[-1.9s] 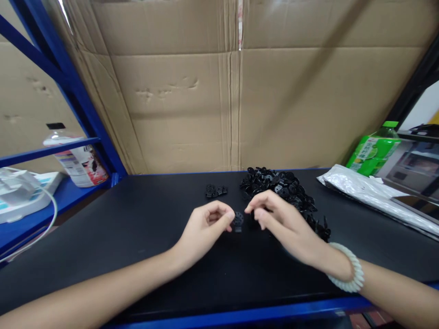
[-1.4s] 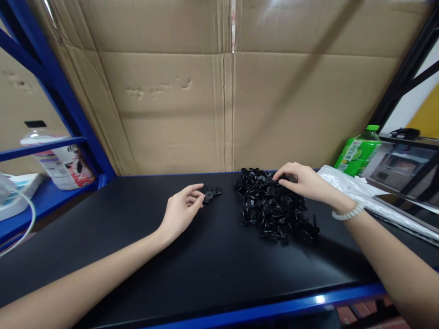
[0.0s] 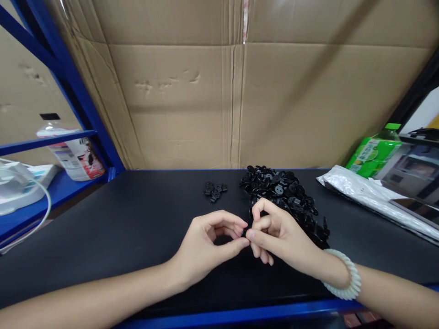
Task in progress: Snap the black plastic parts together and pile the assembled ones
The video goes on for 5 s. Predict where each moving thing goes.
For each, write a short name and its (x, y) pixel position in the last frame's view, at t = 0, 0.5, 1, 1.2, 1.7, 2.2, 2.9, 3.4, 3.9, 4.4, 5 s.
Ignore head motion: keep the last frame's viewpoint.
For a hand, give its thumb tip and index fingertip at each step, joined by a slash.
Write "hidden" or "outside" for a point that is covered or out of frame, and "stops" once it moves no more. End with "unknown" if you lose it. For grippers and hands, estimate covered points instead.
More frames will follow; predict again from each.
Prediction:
black plastic clip: (246, 234) (245, 235) (232, 213) (203, 186) hidden hidden hidden hidden hidden hidden hidden
black plastic clip: hidden hidden hidden hidden hidden (266, 206) (243, 232) (245, 239) (220, 203) (205, 190) hidden
left hand: (248, 241)/(247, 230) (243, 228)/(240, 224) (228, 207)/(226, 203) (202, 184)/(202, 182) (201, 187)/(203, 184) (231, 219)/(237, 218) (240, 223)/(237, 240) (243, 230)/(241, 245) (218, 198)/(217, 207) (205, 187)/(206, 186) (231, 219)/(238, 216)
right hand: (243, 235)/(255, 225) (246, 226)/(258, 244) (259, 208)/(252, 218) (278, 185)/(270, 195) (289, 172)/(284, 177) (271, 204)/(265, 201) (251, 251)/(246, 252) (247, 231)/(253, 247) (254, 217)/(247, 219) (281, 179)/(277, 183) (273, 194)/(270, 200)

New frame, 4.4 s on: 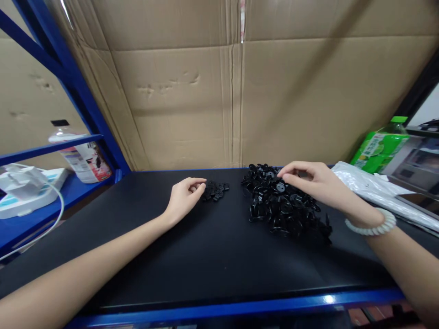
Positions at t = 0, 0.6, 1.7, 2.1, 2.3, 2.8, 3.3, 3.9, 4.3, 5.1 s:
black plastic clip: hidden (265, 196) (245, 240) (247, 234) (247, 234) (247, 235) (212, 191) hidden hidden hidden
black plastic clip: hidden hidden hidden hidden hidden hidden hidden hidden (278, 176) (273, 195)
left hand: (207, 186)/(209, 185) (233, 216)/(240, 213) (246, 233)/(236, 238) (245, 226)/(245, 229) (245, 227)/(247, 233) (246, 225)/(246, 232) (210, 185)/(210, 188) (226, 207)/(234, 207) (226, 207)/(234, 208) (234, 209)/(238, 197)
right hand: (282, 176)/(278, 181) (273, 192)/(271, 197) (246, 226)/(243, 240) (247, 222)/(244, 233) (247, 224)/(245, 234) (247, 223)/(245, 234) (282, 175)/(277, 185) (280, 178)/(277, 170) (280, 173)/(279, 175) (275, 188)/(276, 191)

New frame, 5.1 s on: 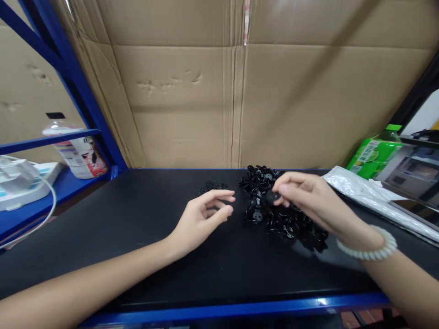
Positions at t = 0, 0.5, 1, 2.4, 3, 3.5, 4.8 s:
black plastic clip: (272, 196) (242, 233) (245, 238) (213, 188) (213, 188) (213, 188) hidden
black plastic clip: hidden hidden hidden hidden (273, 195) (247, 242) (216, 198)
left hand: (232, 209)/(236, 197) (247, 231)/(242, 224) (245, 231)/(239, 240) (230, 218)/(240, 216) (234, 221)/(242, 218) (246, 229)/(249, 241) (218, 192)/(217, 198)
right hand: (274, 189)/(274, 193) (249, 229)/(247, 223) (246, 230)/(249, 246) (281, 193)/(276, 196) (277, 193)/(270, 192) (253, 257)/(259, 276) (262, 207)/(255, 218)

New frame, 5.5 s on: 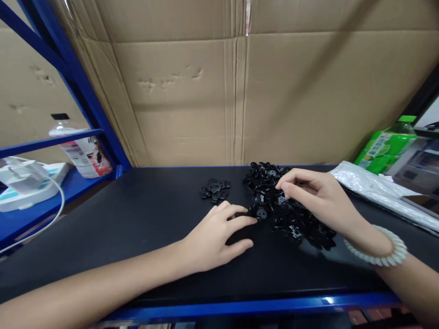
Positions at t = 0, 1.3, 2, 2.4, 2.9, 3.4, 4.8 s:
black plastic clip: (261, 214) (245, 218) (249, 234) (249, 231) (238, 215) (213, 187) hidden
left hand: (251, 240)/(259, 223) (251, 234)/(237, 233) (249, 223)/(247, 236) (248, 221)/(247, 231) (232, 203)/(234, 211) (211, 185)/(214, 180) (243, 214)/(239, 212)
right hand: (281, 185)/(281, 195) (249, 236)/(247, 221) (249, 227)/(254, 237) (250, 223)/(257, 238) (252, 219)/(245, 219) (287, 175)/(283, 177) (258, 217)/(248, 220)

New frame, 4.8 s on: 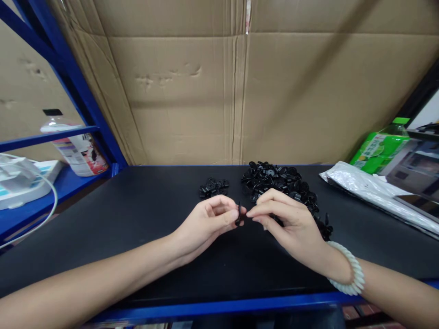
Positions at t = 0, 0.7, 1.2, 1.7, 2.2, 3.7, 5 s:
black plastic clip: (239, 215) (247, 228) (249, 230) (211, 188) hidden hidden hidden
black plastic clip: hidden hidden hidden hidden (260, 199) (245, 229) (246, 227)
left hand: (242, 212)/(238, 211) (251, 229)/(241, 228) (247, 225)/(245, 228) (208, 183)/(209, 185) (224, 201)/(229, 199) (248, 223)/(250, 221) (246, 221)/(249, 224)
right hand: (257, 215)/(247, 219) (245, 223)/(245, 228) (248, 222)/(249, 229) (288, 168)/(278, 169) (266, 195)/(258, 197) (248, 221)/(253, 230) (248, 219)/(251, 229)

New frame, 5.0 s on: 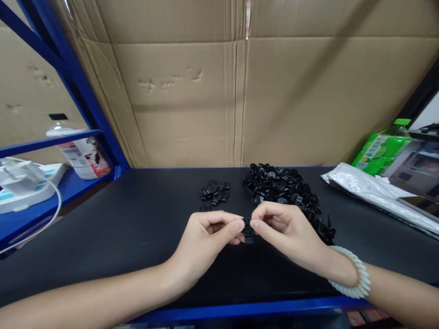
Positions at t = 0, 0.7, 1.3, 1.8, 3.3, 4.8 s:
black plastic clip: (248, 229) (212, 190) hidden hidden hidden hidden
black plastic clip: hidden hidden (288, 191) (252, 236) hidden hidden
black plastic clip: hidden hidden hidden hidden (283, 202) (250, 234)
left hand: (248, 224)/(251, 227) (212, 186)/(211, 182) (234, 212)/(240, 208) (254, 239)/(250, 239) (228, 210)/(236, 205) (249, 230)/(252, 224)
right hand: (249, 222)/(253, 232) (290, 173)/(289, 179) (291, 190)/(294, 195) (253, 227)/(261, 239) (284, 199)/(291, 203) (253, 227)/(253, 239)

